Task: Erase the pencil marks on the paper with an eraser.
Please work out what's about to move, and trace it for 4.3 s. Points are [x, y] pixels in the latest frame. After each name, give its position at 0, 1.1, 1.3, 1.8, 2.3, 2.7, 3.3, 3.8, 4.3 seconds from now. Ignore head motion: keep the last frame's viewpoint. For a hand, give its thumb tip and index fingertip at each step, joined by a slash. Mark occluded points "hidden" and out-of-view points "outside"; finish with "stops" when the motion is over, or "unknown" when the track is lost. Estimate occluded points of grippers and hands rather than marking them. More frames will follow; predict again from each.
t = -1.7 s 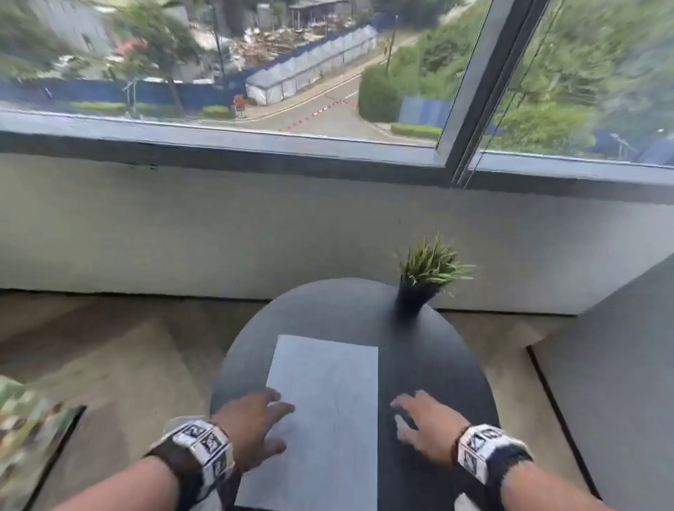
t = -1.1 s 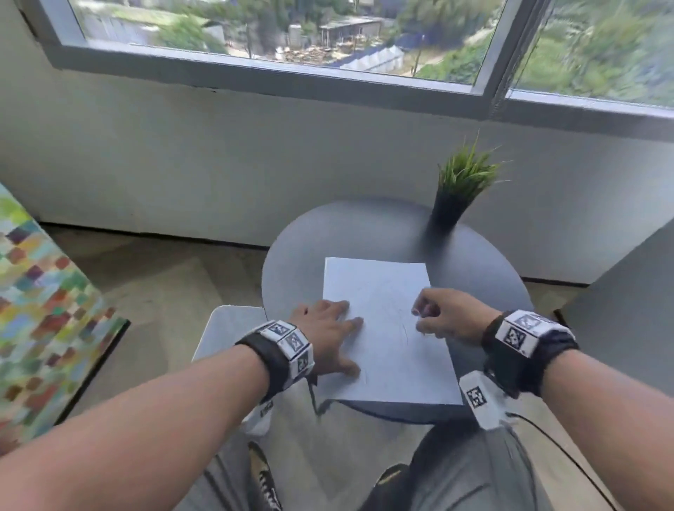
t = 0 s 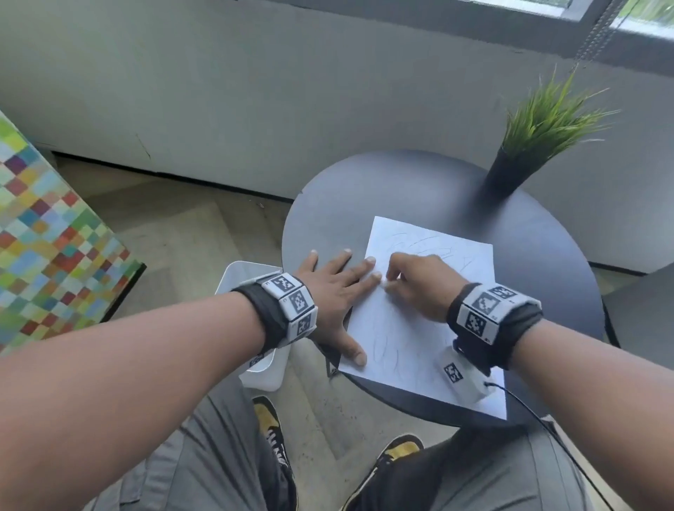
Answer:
small white eraser: [384, 282] hidden hidden [394, 304] [396, 308] [398, 311] [397, 323] [404, 316] hidden
left hand: [366, 361]/[377, 270] [367, 363]/[382, 272] [367, 365]/[382, 274] [365, 369]/[388, 277] [364, 369]/[388, 275] [363, 367]/[390, 274] [358, 366]/[392, 278] [370, 372]/[394, 283] [367, 369]/[396, 283]
right hand: [385, 283]/[391, 282] [387, 321]/[388, 319] [386, 339]/[378, 336] [405, 304]/[400, 295] [389, 341]/[383, 332] [405, 307]/[407, 301] [406, 324]/[405, 317] [406, 315]/[420, 313] [383, 335]/[378, 326]

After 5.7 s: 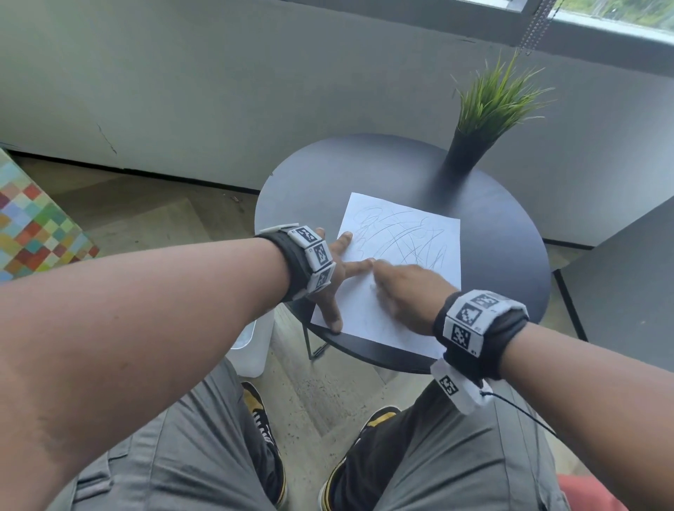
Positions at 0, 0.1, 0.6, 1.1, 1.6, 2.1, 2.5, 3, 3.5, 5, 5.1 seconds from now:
small white eraser: hidden hidden [368, 302] [368, 292] [383, 285] hidden hidden hidden [387, 292] hidden [393, 296]
left hand: [339, 333]/[374, 258] [337, 333]/[375, 258] [333, 332]/[373, 259] [332, 332]/[375, 259] [354, 325]/[373, 257] [351, 333]/[376, 254] stops
right hand: [377, 290]/[379, 284] [363, 327]/[362, 320] [377, 302]/[375, 296] [377, 291]/[373, 282] [383, 283]/[391, 281] [370, 316]/[369, 309] [381, 314]/[375, 307] [374, 331]/[377, 328] [390, 288]/[397, 285] [370, 332]/[379, 325] [395, 295]/[405, 292]

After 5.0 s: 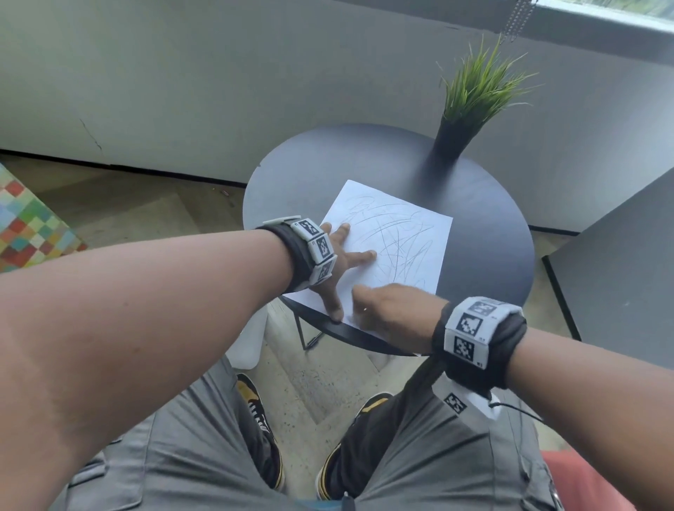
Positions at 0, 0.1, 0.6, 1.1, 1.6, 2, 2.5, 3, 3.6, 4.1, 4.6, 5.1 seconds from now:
white paper sheet with pencil marks: [375, 263] [375, 263] [374, 263] [373, 265] [372, 264] [374, 264] [375, 264] [373, 266] [362, 257] [362, 257] stops
small white eraser: hidden [381, 281] [354, 319] [369, 302] [383, 286] [391, 284] [389, 282] [387, 280] [378, 278] [378, 291] [378, 305] [389, 283]
left hand: [339, 321]/[373, 248] [339, 321]/[374, 247] [342, 322]/[378, 249] [340, 323]/[376, 252] [343, 323]/[384, 252] [344, 322]/[384, 253] [356, 325]/[382, 253] [353, 325]/[380, 253] [352, 324]/[364, 247] [354, 325]/[374, 248] [363, 321]/[371, 243] [362, 323]/[372, 244]
right hand: [359, 317]/[368, 310] [383, 281]/[392, 278] [362, 317]/[366, 314] [362, 288]/[362, 281] [390, 284]/[393, 280] [392, 283]/[404, 282] [370, 318]/[376, 316] [389, 282]/[396, 278] [377, 275]/[384, 274] [366, 303]/[362, 296] [385, 304]/[387, 302] [389, 281]/[401, 282]

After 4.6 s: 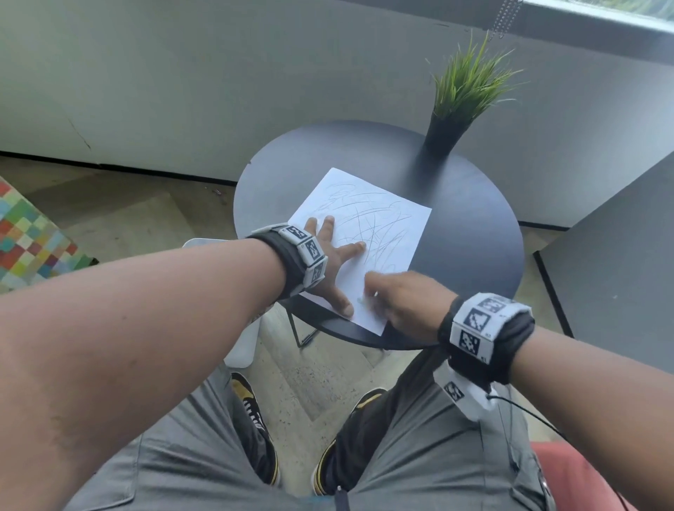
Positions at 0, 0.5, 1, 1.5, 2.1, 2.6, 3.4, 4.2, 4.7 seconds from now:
white paper sheet with pencil marks: [350, 249] [350, 249] [346, 253] [346, 257] [345, 259] [344, 259] [344, 259] [347, 270] [349, 269]
small white eraser: [369, 300] [380, 278] [388, 269] hidden hidden [380, 271] hidden [392, 269] hidden
left hand: [355, 316]/[362, 239] [354, 318]/[363, 240] [363, 311]/[357, 250] [353, 320]/[363, 244] [351, 323]/[364, 247] [354, 323]/[370, 247] [353, 324]/[378, 253] [358, 308]/[357, 263] [352, 320]/[368, 248]
right hand: [376, 299]/[378, 297] [380, 276]/[391, 277] [388, 264]/[400, 268] [361, 284]/[370, 284] [368, 276]/[364, 269] [381, 269]/[389, 266] [375, 302]/[373, 299] [390, 265]/[396, 263] [376, 296]/[370, 293]

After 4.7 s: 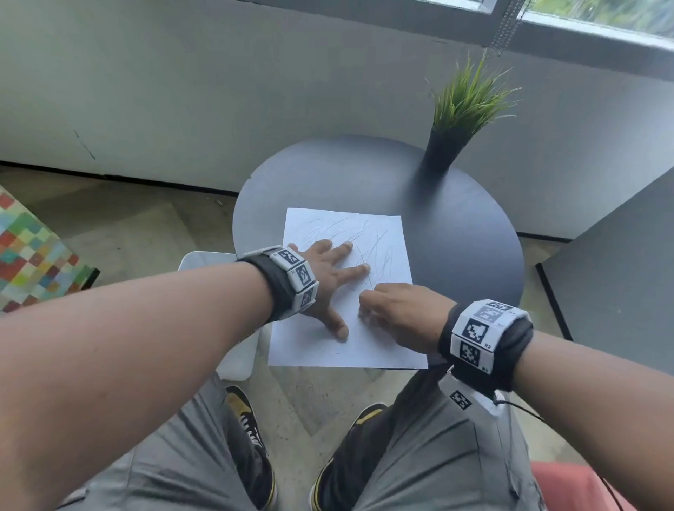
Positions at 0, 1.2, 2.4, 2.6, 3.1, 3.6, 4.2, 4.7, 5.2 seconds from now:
white paper sheet with pencil marks: [347, 287] [345, 289] [344, 297] [341, 297] [345, 299] [344, 300] [345, 300] [348, 298] [364, 300]
left hand: [348, 338]/[366, 264] [347, 340]/[365, 265] [326, 344]/[365, 264] [354, 339]/[363, 264] [345, 348]/[364, 265] [344, 350]/[362, 267] [346, 349]/[362, 265] [355, 348]/[362, 264] [330, 342]/[343, 262]
right hand: [374, 314]/[367, 311] [372, 313]/[372, 314] [385, 298]/[379, 297] [384, 313]/[379, 307] [377, 300]/[369, 299] [368, 329]/[366, 326] [369, 315]/[355, 310] [379, 301]/[370, 298] [357, 326]/[358, 322]

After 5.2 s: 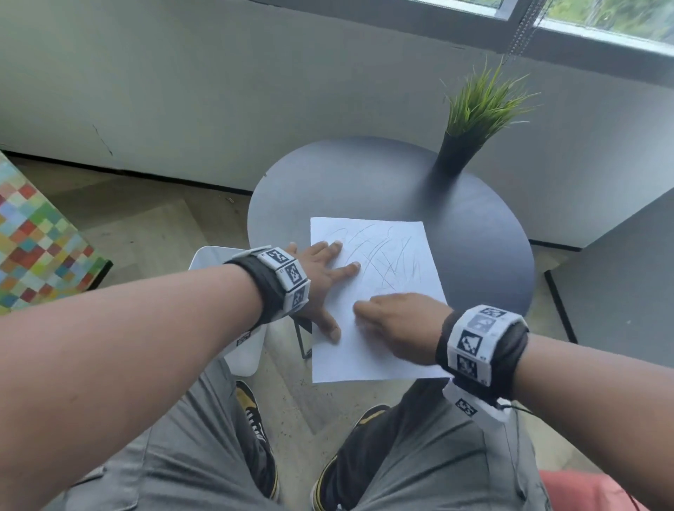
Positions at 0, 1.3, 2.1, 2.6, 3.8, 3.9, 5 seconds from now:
white paper sheet with pencil marks: [375, 297] [383, 302] [381, 300] [383, 298] [379, 303] [379, 304] [370, 310]
left hand: [341, 337]/[355, 259] [335, 337]/[343, 253] [335, 342]/[358, 262] [332, 338]/[359, 260] [346, 344]/[366, 261] [344, 344]/[365, 260] [357, 329]/[353, 271]
right hand: [369, 322]/[369, 319] [362, 281]/[361, 279] [367, 304]/[357, 297] [372, 309]/[371, 305] [380, 300]/[379, 299] [373, 337]/[373, 335] [375, 285]/[377, 280]

